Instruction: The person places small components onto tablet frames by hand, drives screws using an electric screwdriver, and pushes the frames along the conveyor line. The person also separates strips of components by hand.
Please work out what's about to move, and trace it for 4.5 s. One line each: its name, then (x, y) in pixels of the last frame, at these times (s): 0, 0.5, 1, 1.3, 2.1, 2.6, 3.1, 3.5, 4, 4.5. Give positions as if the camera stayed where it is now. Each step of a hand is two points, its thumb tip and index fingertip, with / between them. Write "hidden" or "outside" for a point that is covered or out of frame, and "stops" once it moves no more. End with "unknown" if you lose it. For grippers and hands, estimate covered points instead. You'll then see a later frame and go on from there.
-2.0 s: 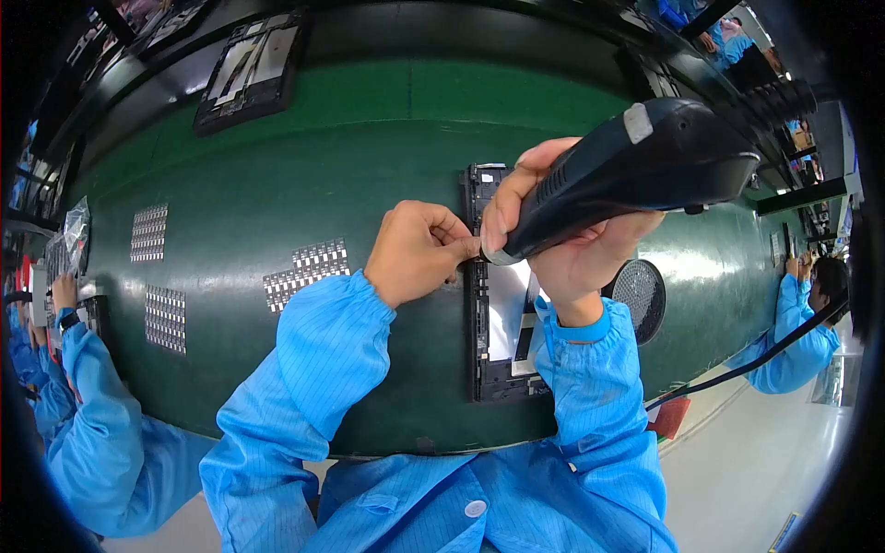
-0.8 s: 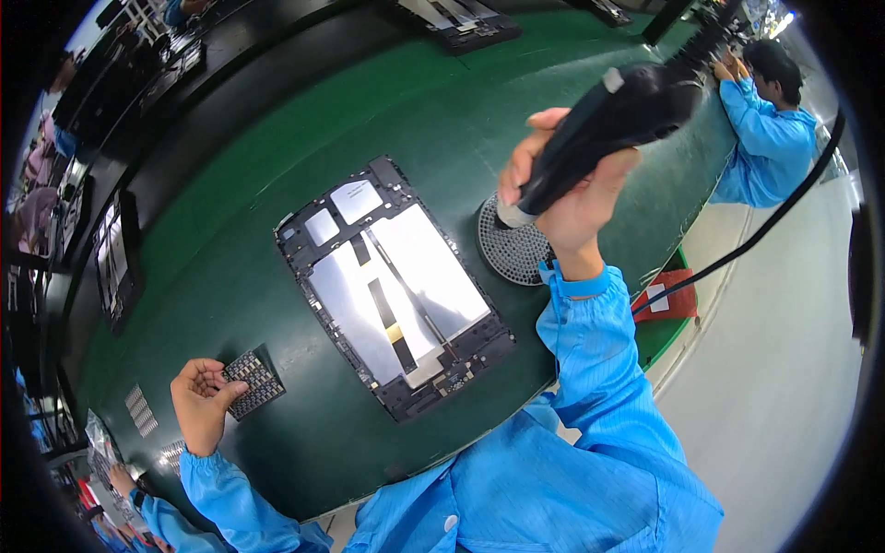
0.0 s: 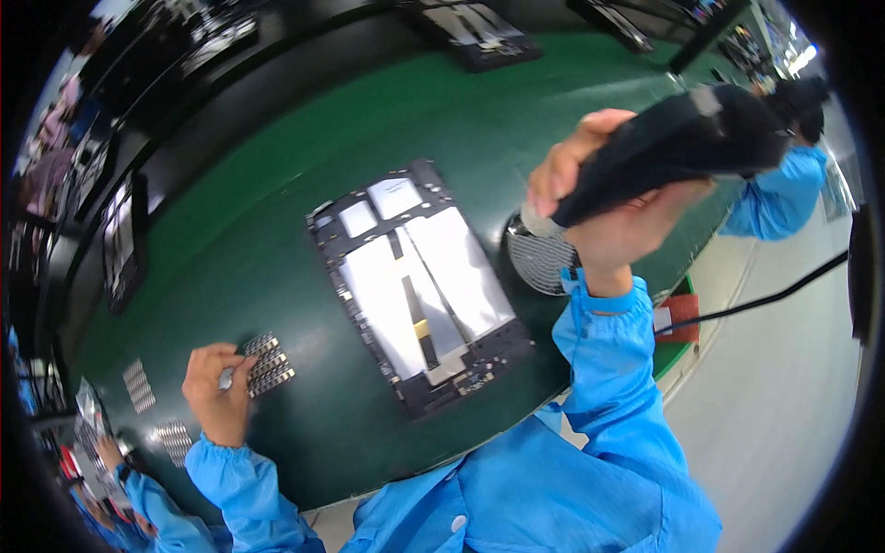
black electric screwdriver: (657, 152) (332, 157) (313, 165) (303, 173) (311, 170) (295, 176) (404, 126) (488, 226) (516, 251) (491, 227)
black tablet frame with silver panels: (418, 288) (418, 288) (418, 288) (418, 288) (418, 288) (418, 288) (391, 275) (206, 149) stops
black tablet frame with silver panels: (470, 30) (470, 30) (470, 30) (470, 30) (470, 30) (470, 30) (470, 30) (470, 30) (387, 42) (374, 47)
left hand: (245, 361)/(235, 359) (339, 329)/(333, 311) (334, 328)/(328, 314) (333, 327)/(327, 315) (324, 323)/(322, 313) (348, 369)/(348, 344) (435, 392)/(426, 369) (263, 243)/(259, 216) (387, 125)/(396, 96) (352, 106)/(352, 70)
right hand: (721, 204)/(576, 114) (440, 152)/(269, 175) (374, 169)/(269, 184) (356, 181)/(266, 193) (373, 182)/(270, 196) (357, 204)/(262, 213) (560, 122)/(317, 124) (511, 285)/(431, 214) (439, 302)/(458, 261) (447, 277)/(451, 197)

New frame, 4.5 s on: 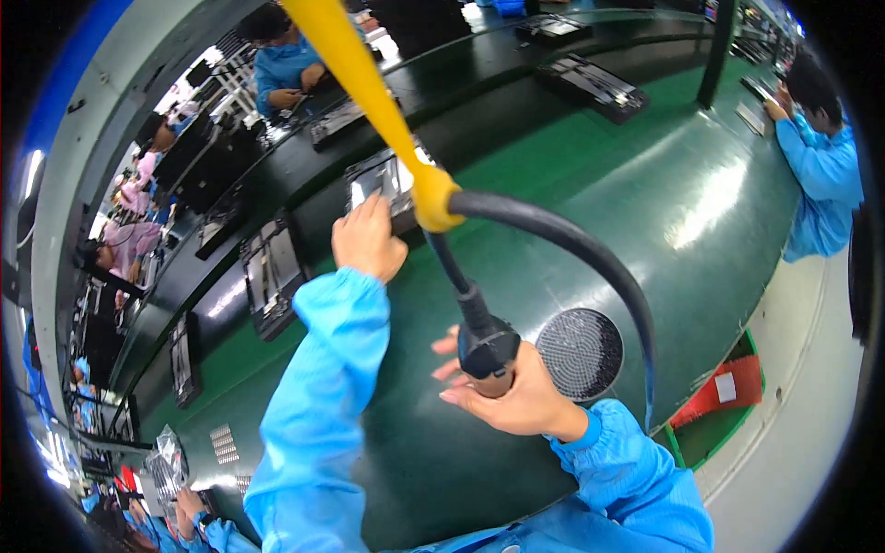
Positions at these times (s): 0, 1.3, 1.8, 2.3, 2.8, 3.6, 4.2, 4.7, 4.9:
black electric screwdriver: (487, 353) (635, 224) (470, 302) (382, 306) (389, 298) (420, 284) (614, 251) (608, 254) (601, 265)
black tablet frame with silver panels: (391, 187) (457, 377) stops
left hand: (388, 238)/(383, 205) (416, 415)/(415, 404) (394, 390)/(393, 385) (412, 370)/(411, 370) (417, 365)/(416, 368) (385, 393)/(382, 381) (340, 446)/(326, 434) (333, 441)/(328, 430) (334, 440)/(327, 431)
right hand: (452, 393)/(450, 333) (563, 259)/(585, 234) (406, 342)/(415, 290) (345, 363)/(341, 327) (353, 354)/(350, 318) (361, 360)/(367, 324) (539, 275)/(558, 253) (533, 277)/(555, 260) (530, 281)/(554, 256)

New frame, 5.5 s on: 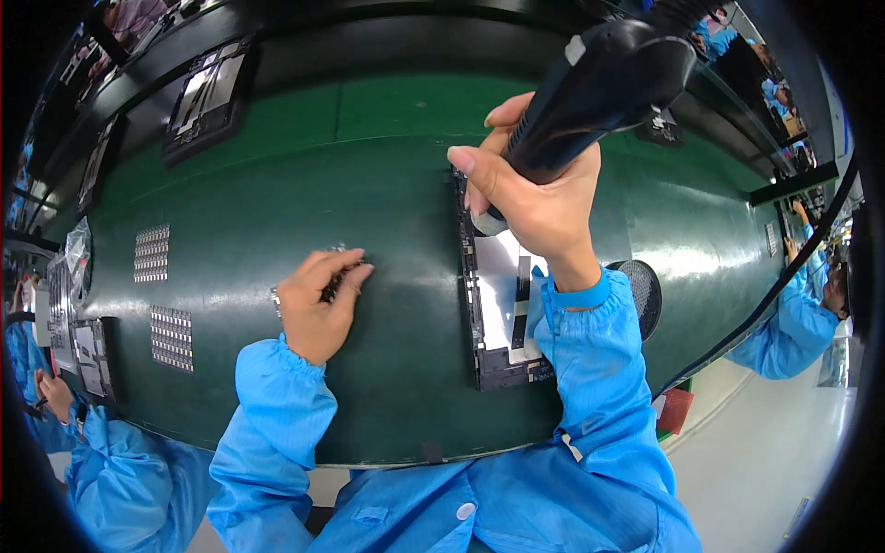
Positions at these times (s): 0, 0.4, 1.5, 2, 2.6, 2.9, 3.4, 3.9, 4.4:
black electric screwdriver: (581, 111) (576, 118) (691, 222) (630, 275) (623, 275) (718, 256) (730, 250) (721, 246) (736, 266)
black tablet frame with silver panels: (512, 276) (512, 276) (474, 111) (430, 54) stops
black tablet frame with silver panels: (658, 122) (658, 122) (658, 122) (658, 122) (611, 86) (567, 179) (502, 284) (514, 286) (514, 286)
left hand: (366, 279)/(364, 270) (383, 292)/(390, 285) (446, 201)/(450, 165) (564, 173)/(561, 144) (559, 98)/(582, 81) (487, 249)/(531, 211) (482, 413)/(498, 380) (466, 315)/(480, 306) (455, 294)/(449, 284)
right hand: (456, 158)/(489, 116) (454, 153)/(481, 126) (591, 220)/(628, 182) (577, 292)/(602, 261) (615, 310)/(627, 274) (675, 249)/(686, 236) (686, 230)/(698, 228) (673, 228)/(687, 225) (689, 236)/(716, 218)

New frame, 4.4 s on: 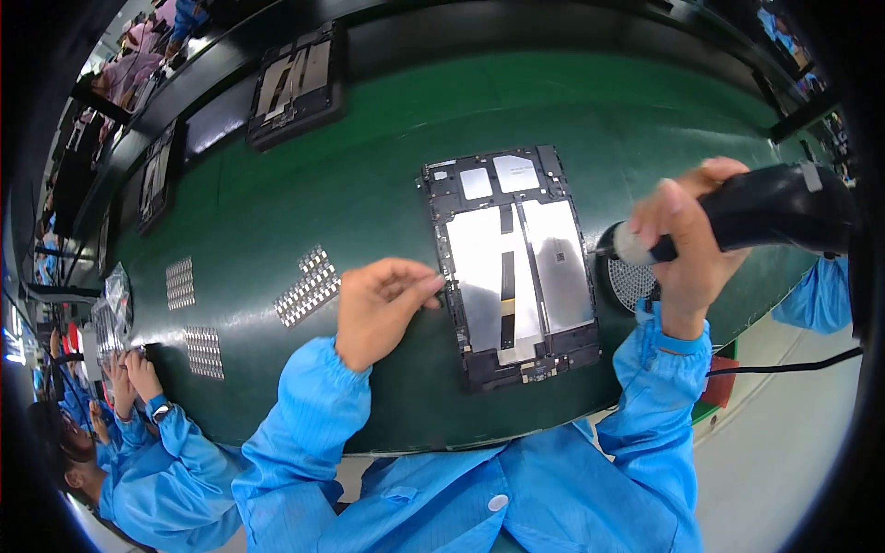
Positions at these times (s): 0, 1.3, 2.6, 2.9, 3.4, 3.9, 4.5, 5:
black electric screwdriver: (740, 214) (541, 133) (732, 187) (741, 207) (738, 194) (638, 114) (502, 105) (494, 127)
left hand: (435, 283)/(430, 273) (451, 240)/(444, 247) (462, 280)/(459, 271) (421, 247)/(414, 242) (415, 250)/(411, 245) (426, 274)/(428, 244) (435, 288)/(432, 249) (434, 288)/(432, 260)
right hand: (669, 183)/(705, 154) (414, 194)/(431, 146) (558, 205)/(600, 157) (676, 182)/(698, 174) (661, 177)/(681, 171) (480, 150)/(516, 84) (386, 174)/(406, 127) (381, 188)/(406, 137)

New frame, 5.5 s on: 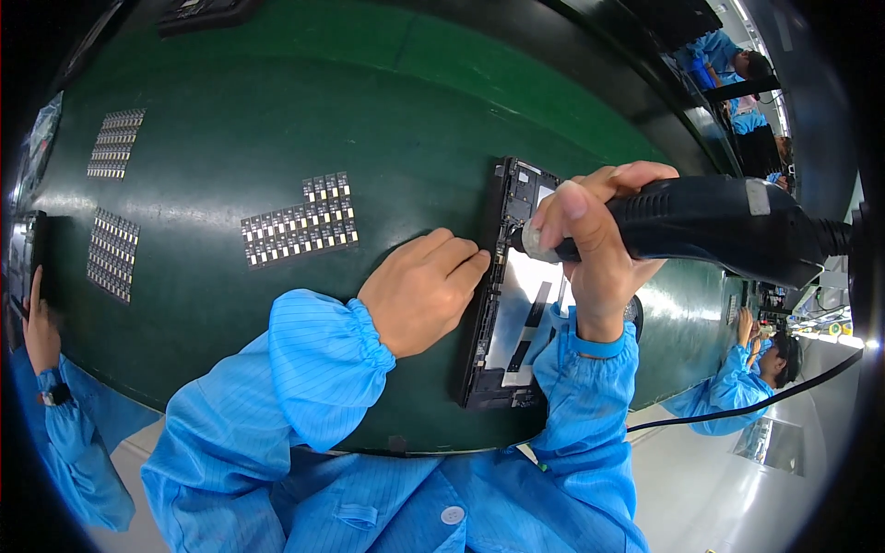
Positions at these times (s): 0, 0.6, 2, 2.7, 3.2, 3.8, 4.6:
black electric screwdriver: (684, 224) (706, 320) (687, 277) (775, 303) stops
black tablet frame with silver panels: (517, 285) (535, 82) outside stops
left hand: (463, 287)/(484, 259) (501, 165)/(513, 124) (498, 281)/(496, 232) (494, 286)/(489, 240) (496, 275)/(493, 227) (488, 269)/(488, 222) (726, 103)/(720, 76)
right hand: (561, 196)/(622, 168) (642, 284)/(677, 278) (562, 272)/(596, 246) (628, 373)/(703, 338) unknown

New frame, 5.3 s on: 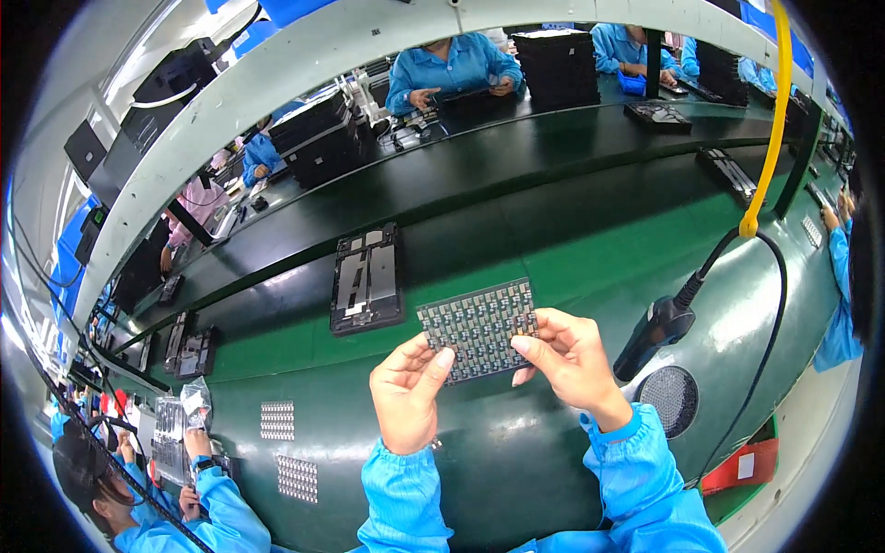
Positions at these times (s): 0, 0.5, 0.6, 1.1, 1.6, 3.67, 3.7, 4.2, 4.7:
full dark sheet of small components: (478, 330) (456, 326) (470, 331) (497, 335) (495, 328) (507, 334) (510, 331) (511, 339) (518, 322)
left hand: (448, 356)/(438, 329) (477, 361)/(473, 341) (490, 366)/(485, 342) (465, 352)/(455, 333) (463, 351)/(452, 334) (463, 334)/(466, 334) (462, 331)/(466, 332) (479, 340)/(484, 343) (486, 344)/(488, 348)
right hand: (516, 343)/(507, 326) (502, 363)/(499, 327) (507, 361)/(500, 343) (532, 334)/(530, 321) (520, 344)/(513, 330) (521, 345)/(525, 337) (524, 338)/(527, 335) (528, 345)/(536, 347) (532, 326)/(534, 329)

